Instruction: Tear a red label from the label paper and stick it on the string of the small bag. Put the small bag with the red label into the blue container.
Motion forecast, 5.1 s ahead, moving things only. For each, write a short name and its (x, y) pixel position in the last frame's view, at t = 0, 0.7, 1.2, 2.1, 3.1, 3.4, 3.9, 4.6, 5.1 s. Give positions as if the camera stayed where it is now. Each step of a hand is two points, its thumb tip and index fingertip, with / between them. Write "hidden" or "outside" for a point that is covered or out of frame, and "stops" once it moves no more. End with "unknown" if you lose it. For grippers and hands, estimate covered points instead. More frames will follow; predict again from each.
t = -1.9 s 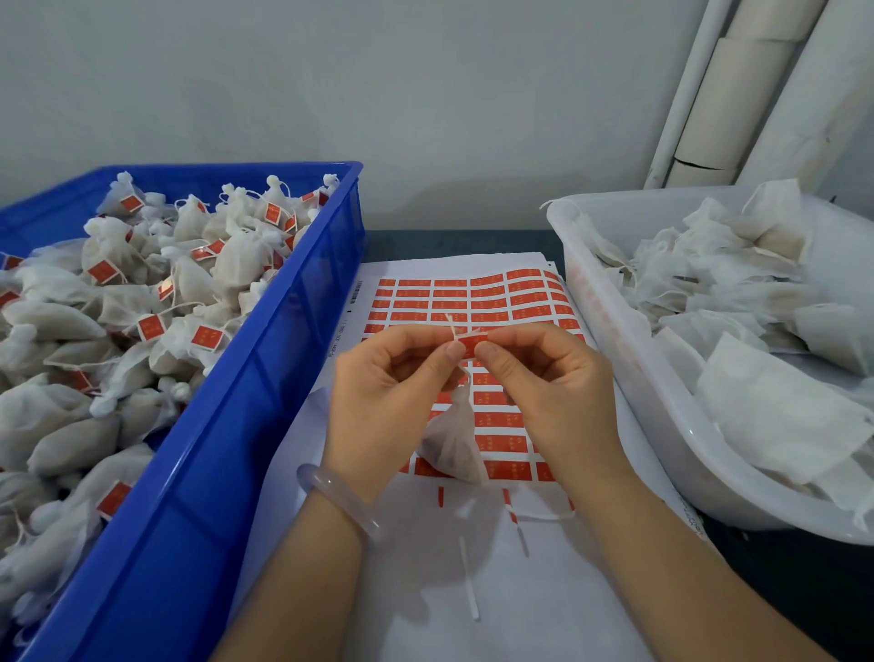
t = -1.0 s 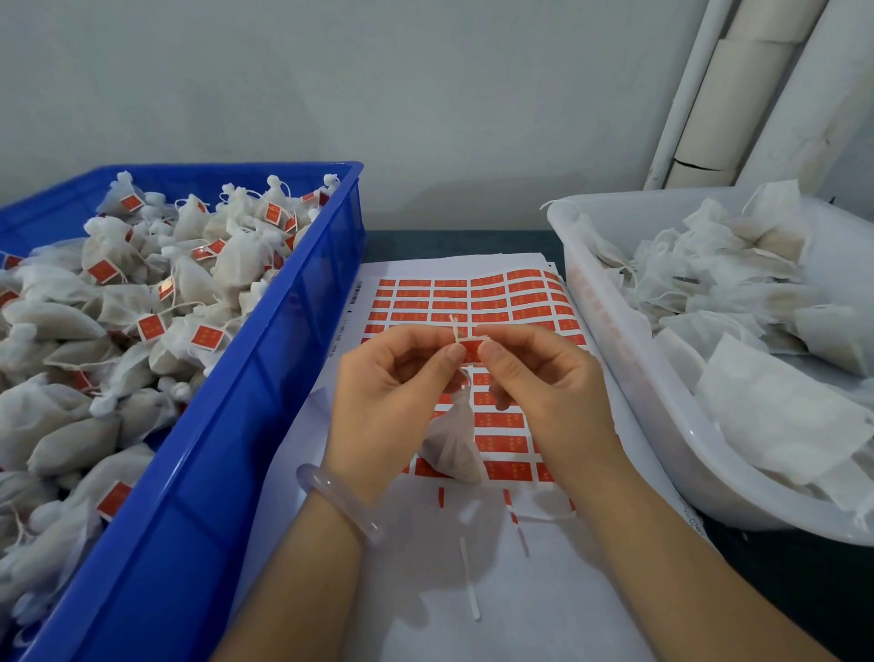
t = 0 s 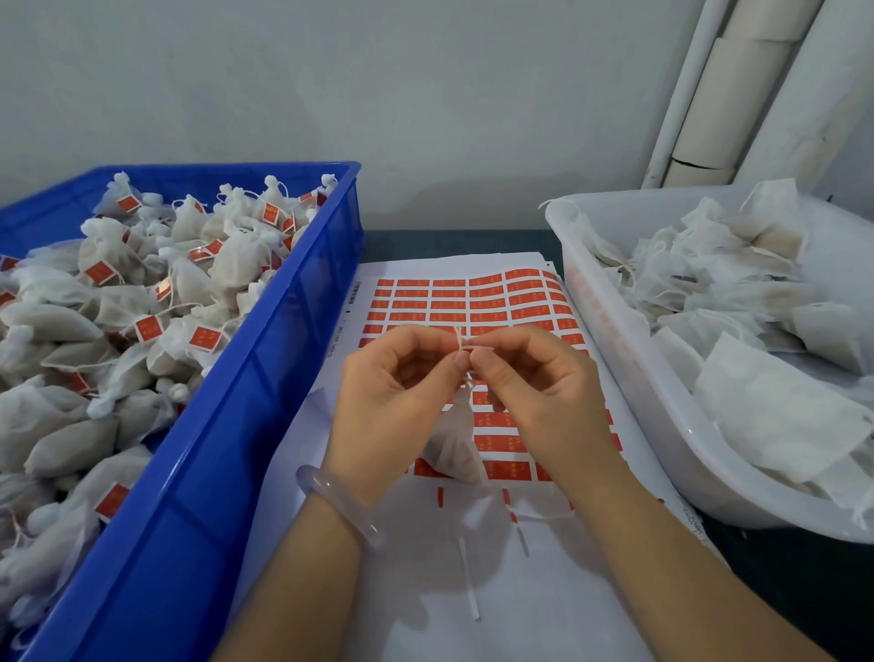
small white drawstring bag: (453, 441) (456, 442) (457, 439) (461, 443) (459, 441) (445, 420) (388, 323) (315, 279) (245, 268)
red label: (466, 351) (462, 354) (464, 350) (471, 354) (469, 358) (428, 321) (403, 284) (350, 238) (287, 253)
left hand: (472, 351)/(476, 340) (468, 351)/(473, 342) (472, 353)/(468, 339) (480, 357)/(472, 338) (465, 344)/(465, 343) (415, 308)/(424, 308) (393, 309)/(395, 310) (347, 299)/(346, 271) (324, 316)/(291, 277)
right hand: (478, 353)/(469, 338) (467, 352)/(465, 346) (468, 352)/(463, 336) (474, 350)/(466, 344) (466, 358)/(476, 343) (433, 408)/(438, 409) (480, 351)/(476, 335) (338, 267)/(343, 243) (283, 259)/(271, 256)

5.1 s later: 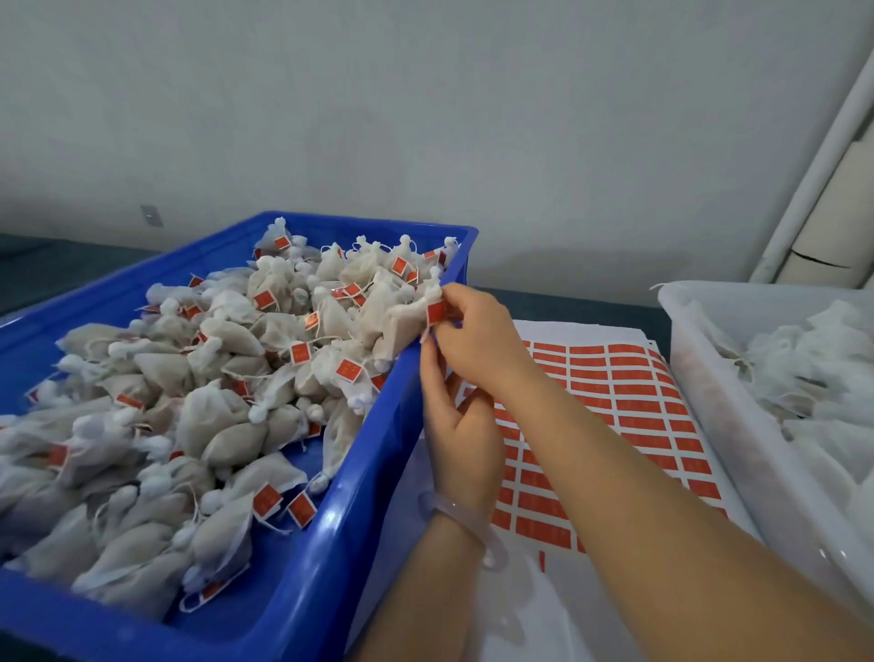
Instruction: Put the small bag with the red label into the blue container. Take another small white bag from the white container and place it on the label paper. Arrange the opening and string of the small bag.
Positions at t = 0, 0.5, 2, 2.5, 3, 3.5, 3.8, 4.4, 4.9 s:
small white drawstring bag: (406, 322) (364, 382) stops
red label: (437, 313) (333, 357) hidden hidden hidden hidden hidden hidden hidden
small white drawstring bag: hidden hidden (780, 356) (612, 419) (574, 460) (605, 465) (605, 465) (610, 483) (610, 484)
left hand: (456, 370)/(432, 331) (483, 365)/(444, 327) (621, 465)/(625, 448) (554, 377)/(567, 367) (572, 415)/(577, 413) (564, 405)/(564, 391) (568, 420)/(572, 406) (593, 420)/(587, 401) (560, 399)/(546, 388)
right hand: (427, 314)/(418, 311) (434, 297)/(412, 295) (824, 315)/(803, 326) (628, 340)/(628, 328) (625, 431)/(599, 419) (640, 412)/(640, 421) (642, 413)/(643, 416) (586, 438)/(589, 419) (589, 436)/(605, 428)

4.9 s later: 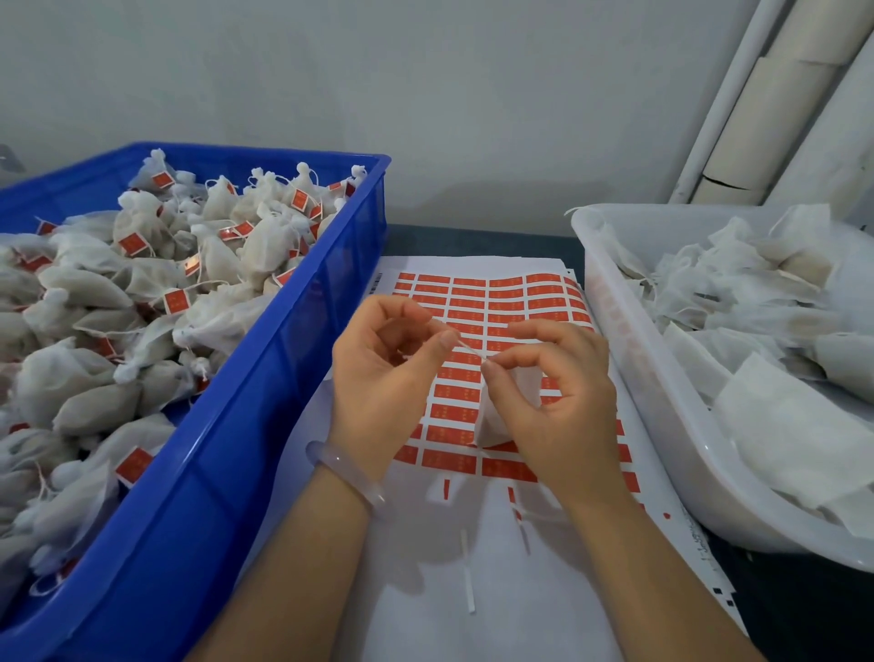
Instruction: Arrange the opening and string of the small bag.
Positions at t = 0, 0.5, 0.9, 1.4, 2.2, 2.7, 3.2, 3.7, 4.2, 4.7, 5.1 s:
small white drawstring bag: (503, 404) (502, 407) (503, 404) (506, 415) (484, 419) (483, 410) (495, 388) (503, 407) (502, 396) (458, 387) (469, 381)
left hand: (455, 323)/(436, 312) (407, 307)/(386, 320) (452, 310)/(466, 313) (516, 376)/(502, 356) (515, 363)/(512, 358) (511, 349)/(509, 356) (504, 379)/(505, 356) (500, 355)/(484, 324) (486, 365)/(497, 353) (483, 338)/(478, 349) (480, 342)/(488, 331)
right hand: (483, 358)/(497, 349) (483, 362)/(493, 356) (505, 346)/(514, 344) (515, 343)/(517, 344) (555, 332)/(528, 331) (563, 322)/(548, 328) (511, 343)/(494, 348) (504, 364)/(482, 364) (515, 355)/(502, 353) (457, 386)/(456, 385) (479, 362)/(485, 368)

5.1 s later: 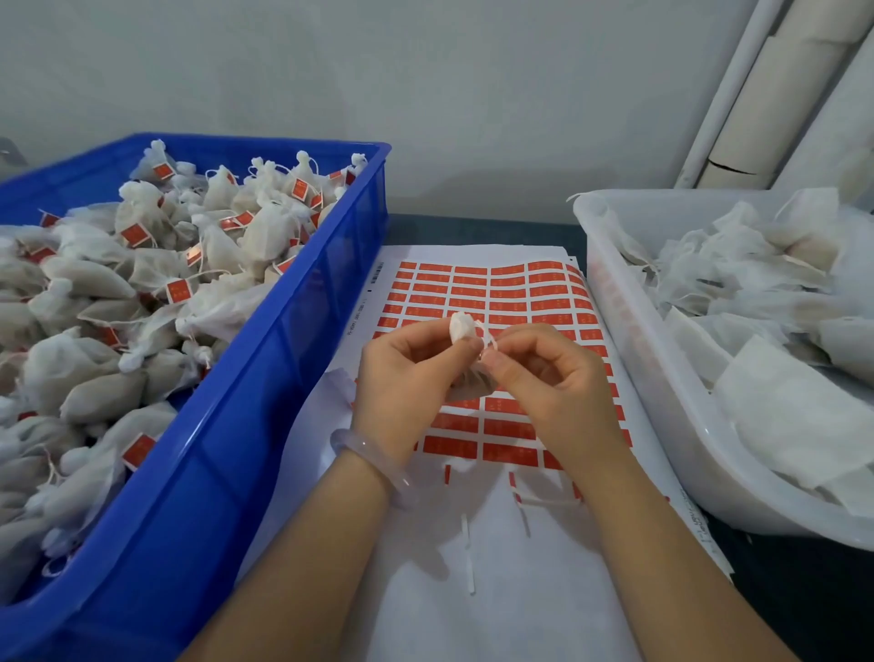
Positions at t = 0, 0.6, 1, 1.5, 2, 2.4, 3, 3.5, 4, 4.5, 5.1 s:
small white drawstring bag: (468, 366) (489, 377) (504, 403) (501, 400) (484, 400) (477, 403) (483, 406) (473, 406) (458, 408) stops
left hand: (480, 327)/(487, 317) (517, 354)/(506, 342) (515, 362)/(510, 352) (505, 351)/(509, 342) (495, 352)/(500, 338) (497, 357)/(493, 350) (499, 349)/(497, 344) (482, 349)/(489, 354) (479, 350)/(481, 348) (487, 352)/(497, 362) (488, 348)/(495, 357)
right hand: (479, 347)/(484, 353) (500, 335)/(503, 341) (515, 339)/(503, 344) (518, 335)/(495, 331) (497, 357)/(468, 350) (481, 344)/(466, 350) (474, 353)/(476, 362) (468, 357)/(474, 361) (470, 357)/(478, 367) (488, 341)/(501, 343) (560, 310)/(550, 305)

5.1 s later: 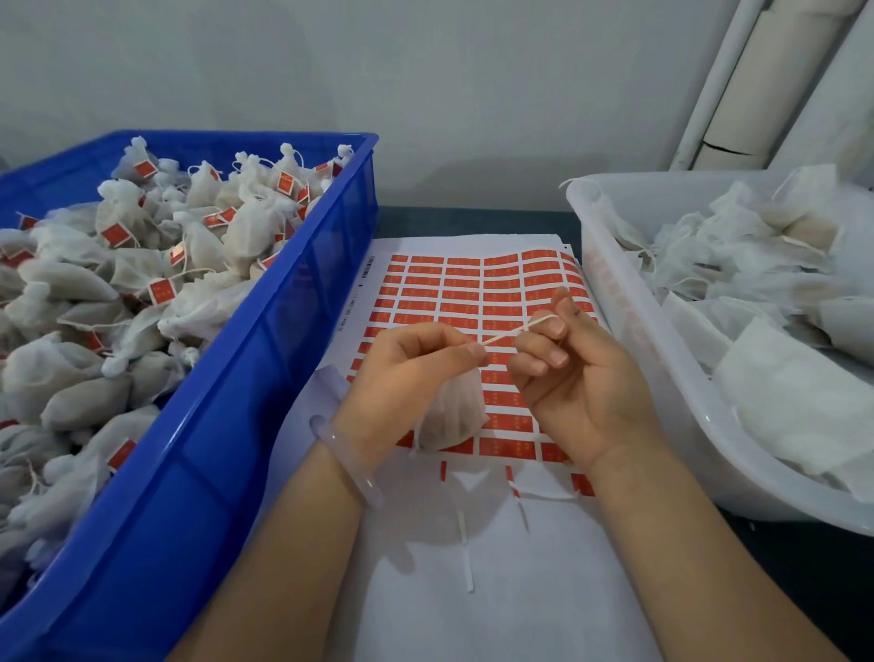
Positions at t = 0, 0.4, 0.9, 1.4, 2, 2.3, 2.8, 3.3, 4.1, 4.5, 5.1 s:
small white drawstring bag: (453, 405) (456, 396) (463, 354) (474, 374) (484, 375) (468, 381) (475, 390) (477, 413) (471, 401) (485, 413) (478, 392)
left hand: (481, 340)/(488, 349) (472, 316)/(481, 325) (471, 347)/(476, 334) (478, 371)/(479, 364) (474, 347)/(490, 347) (465, 331)/(467, 353) (471, 329)/(480, 336) (480, 342)/(490, 362) (459, 321)/(474, 350) (465, 325)/(478, 344) (470, 321)/(489, 332)
right hand: (554, 298)/(544, 293) (559, 293)/(547, 303) (476, 343)/(475, 320) (462, 352)/(457, 358) (476, 335)/(479, 339) (463, 342)/(467, 340) (472, 342)/(469, 337) (483, 332)/(477, 337) (470, 333)/(448, 343) (474, 349)/(443, 340) (472, 339)/(474, 350)

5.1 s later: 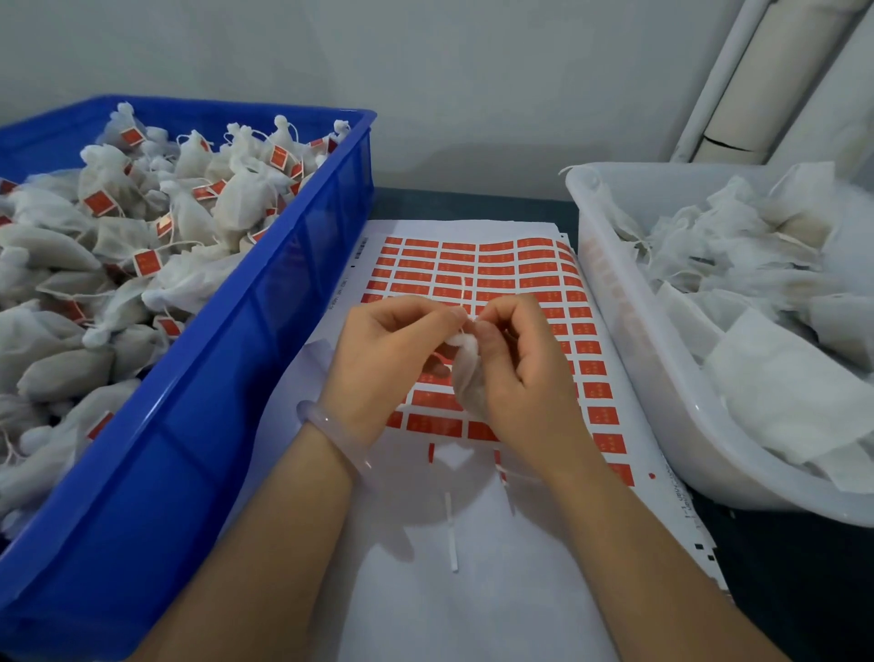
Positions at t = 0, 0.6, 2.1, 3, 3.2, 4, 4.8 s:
small white drawstring bag: (470, 374) (471, 370) (457, 371) (471, 372) (468, 373) (479, 383) (482, 398)
left hand: (464, 303)/(483, 313) (470, 307)/(479, 296) (449, 321)/(459, 319) (481, 344)/(482, 321) (481, 326)/(476, 317) (481, 331)/(486, 323) (495, 356)/(491, 356)
right hand: (466, 321)/(467, 332) (471, 323)/(472, 326) (473, 318)/(479, 322) (470, 310)/(474, 310) (477, 307)/(478, 312) (481, 309)/(479, 322) (490, 309)/(485, 329)

